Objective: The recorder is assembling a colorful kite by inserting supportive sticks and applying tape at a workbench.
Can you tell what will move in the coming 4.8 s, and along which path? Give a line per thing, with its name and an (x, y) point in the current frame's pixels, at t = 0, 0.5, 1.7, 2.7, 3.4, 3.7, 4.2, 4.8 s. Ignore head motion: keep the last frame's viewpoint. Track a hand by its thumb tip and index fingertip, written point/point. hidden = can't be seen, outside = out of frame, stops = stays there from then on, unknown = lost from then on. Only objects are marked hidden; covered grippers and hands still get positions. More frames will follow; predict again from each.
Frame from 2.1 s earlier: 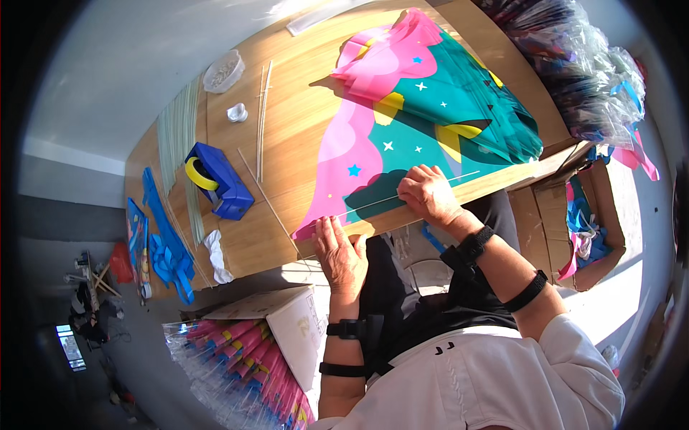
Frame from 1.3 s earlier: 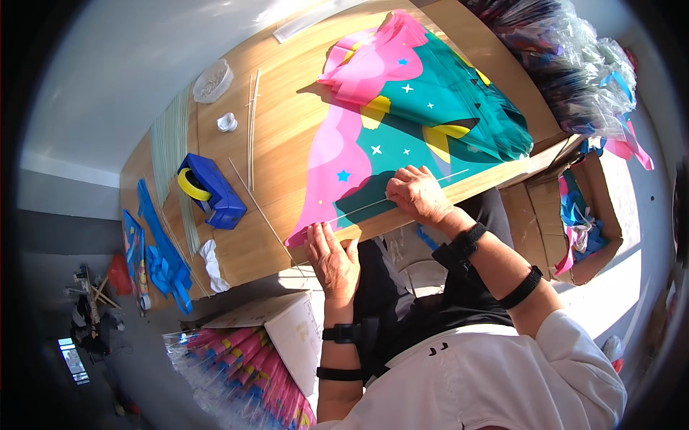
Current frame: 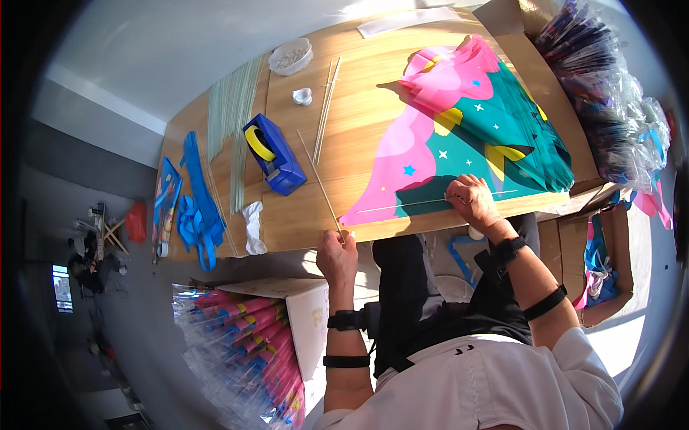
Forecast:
thin plain stick: (324, 193) (324, 196) (337, 229) (330, 249) (340, 263) (330, 220) (317, 200) (317, 200)
long clear tape strip: hidden hidden hidden (274, 174) (275, 175) (276, 176) (276, 176) (294, 182)
left hand: (350, 235)/(341, 241) (340, 232)/(338, 238) (327, 261)/(327, 262) (271, 174)/(272, 181) (364, 338)/(363, 340) (358, 341)/(358, 343) (365, 342)/(365, 341) (373, 341)/(373, 343)
right hand: (453, 199)/(453, 197) (453, 197)/(453, 198) (355, 262)/(358, 268) (346, 276)/(351, 280) (354, 284)/(360, 287) (338, 234)/(344, 240) (282, 174)/(287, 178) (292, 180)/(299, 188)

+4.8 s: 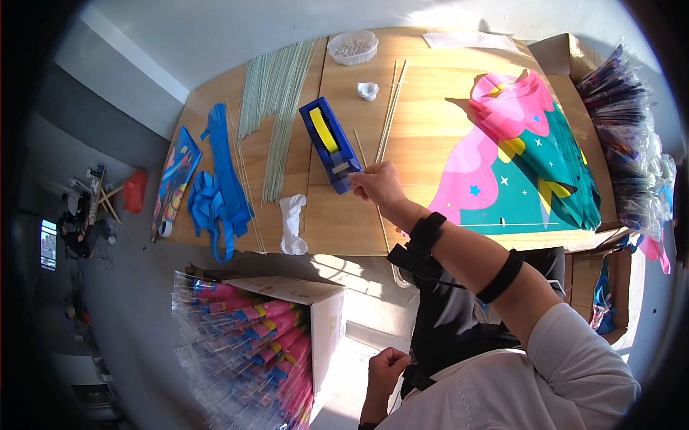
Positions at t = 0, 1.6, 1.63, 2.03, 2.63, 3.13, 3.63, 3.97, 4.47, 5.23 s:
long clear tape strip: (354, 181) (470, 257) (477, 257) (500, 242) (490, 228) stops
left hand: (409, 358)/(408, 360) (374, 311)/(370, 311) (379, 303)/(374, 302) (398, 250)/(398, 251) (388, 226)/(389, 229) (398, 226)/(396, 224) stops
right hand: (352, 177)/(358, 187) (551, 207)/(554, 209) (558, 215)/(561, 217) (566, 237)/(569, 243) (556, 226)/(558, 229) stops

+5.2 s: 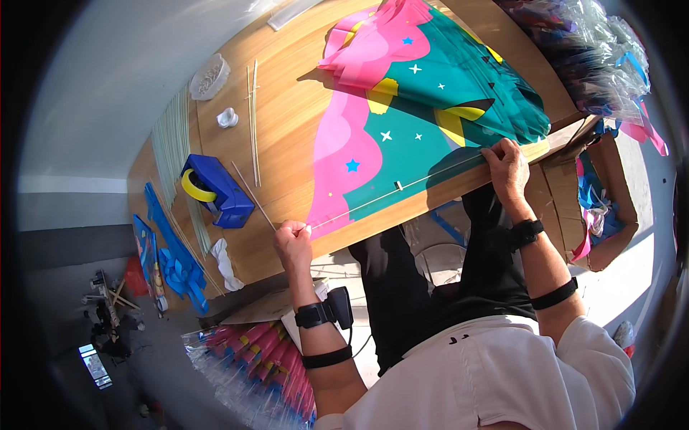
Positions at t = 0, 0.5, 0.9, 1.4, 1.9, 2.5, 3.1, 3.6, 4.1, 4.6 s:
left hand: (306, 228)/(304, 228) (307, 228)/(303, 228) (309, 230)/(304, 230) (306, 231)/(303, 231) (307, 230)/(296, 228) (308, 232)/(289, 230) (389, 228)/(364, 197) (343, 241)/(309, 225) (213, 218)/(216, 217) (215, 213)/(215, 217)
right hand: (486, 150)/(496, 156) (485, 150)/(495, 156) (485, 150)/(495, 156) (485, 150)/(495, 156) (486, 150)/(497, 154) (488, 150)/(501, 150) (432, 216)/(432, 166) (480, 195)/(487, 143) (420, 168)/(415, 146) (417, 170)/(417, 146)

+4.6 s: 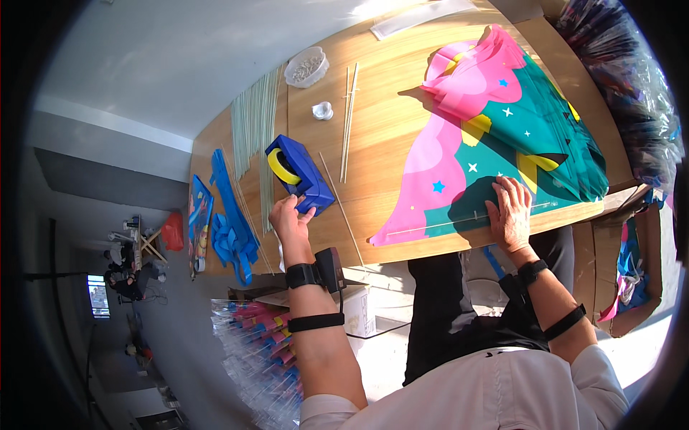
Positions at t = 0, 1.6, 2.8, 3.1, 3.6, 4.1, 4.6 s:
short clear tape piece: (299, 200) (297, 200) (300, 211) (305, 213) (343, 217) (447, 212) (465, 211)
left hand: (294, 194)/(294, 199) (293, 196)/(277, 194) (300, 213)/(287, 215) (306, 212)/(299, 218) (353, 217)/(336, 216) (448, 217)/(440, 206) (466, 214)/(461, 206)

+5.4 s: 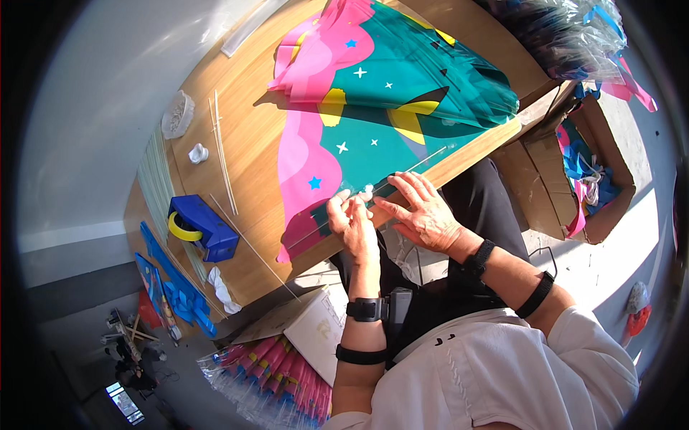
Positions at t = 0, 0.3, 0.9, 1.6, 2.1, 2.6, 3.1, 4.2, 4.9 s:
thin kite stick with connector: (376, 191) (376, 191) (376, 191) (376, 191) (376, 191) (376, 191) (376, 191) (364, 197) (361, 194)
short clear tape piece: (356, 192) (355, 192) (353, 201) (354, 201) (353, 203) (349, 207) hidden hidden hidden
left hand: (358, 197)/(348, 191) (361, 199)/(342, 184) (344, 209)/(348, 206) (346, 208)/(351, 208) (345, 204)/(351, 205) (343, 217)/(334, 201) (381, 222)/(349, 194) (275, 252)/(275, 254) (259, 246)/(266, 250)

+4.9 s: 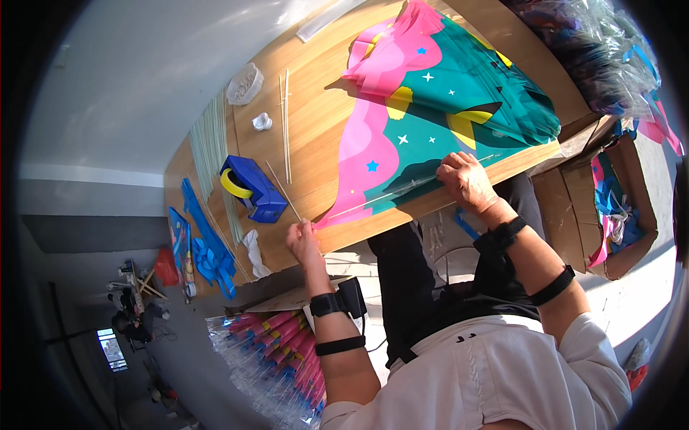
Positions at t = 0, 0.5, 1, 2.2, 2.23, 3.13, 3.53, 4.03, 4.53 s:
pink and teal kite sheet: (413, 148) (413, 148) (413, 146) (442, 74) (440, 73) (441, 73) (446, 81) stops
thin kite stick with connector: (287, 126) (287, 126) (287, 126) (286, 122) (285, 121) (346, 121) (415, 174) (419, 180) (417, 185)
left hand: (303, 217)/(309, 222) (313, 209)/(317, 216) (320, 228)/(318, 224) (309, 181)/(304, 180) (302, 177)/(295, 177) (312, 201)/(308, 197) (340, 228)/(340, 225) (401, 229)/(379, 206) (399, 226)/(375, 206)
right hand: (446, 179)/(445, 176) (445, 175)/(445, 172) (441, 169)/(443, 166) (479, 92)/(488, 87) (480, 89)/(489, 86) (480, 96)/(483, 73) (457, 159)/(454, 153) (477, 162)/(475, 159) (478, 162)/(476, 158)

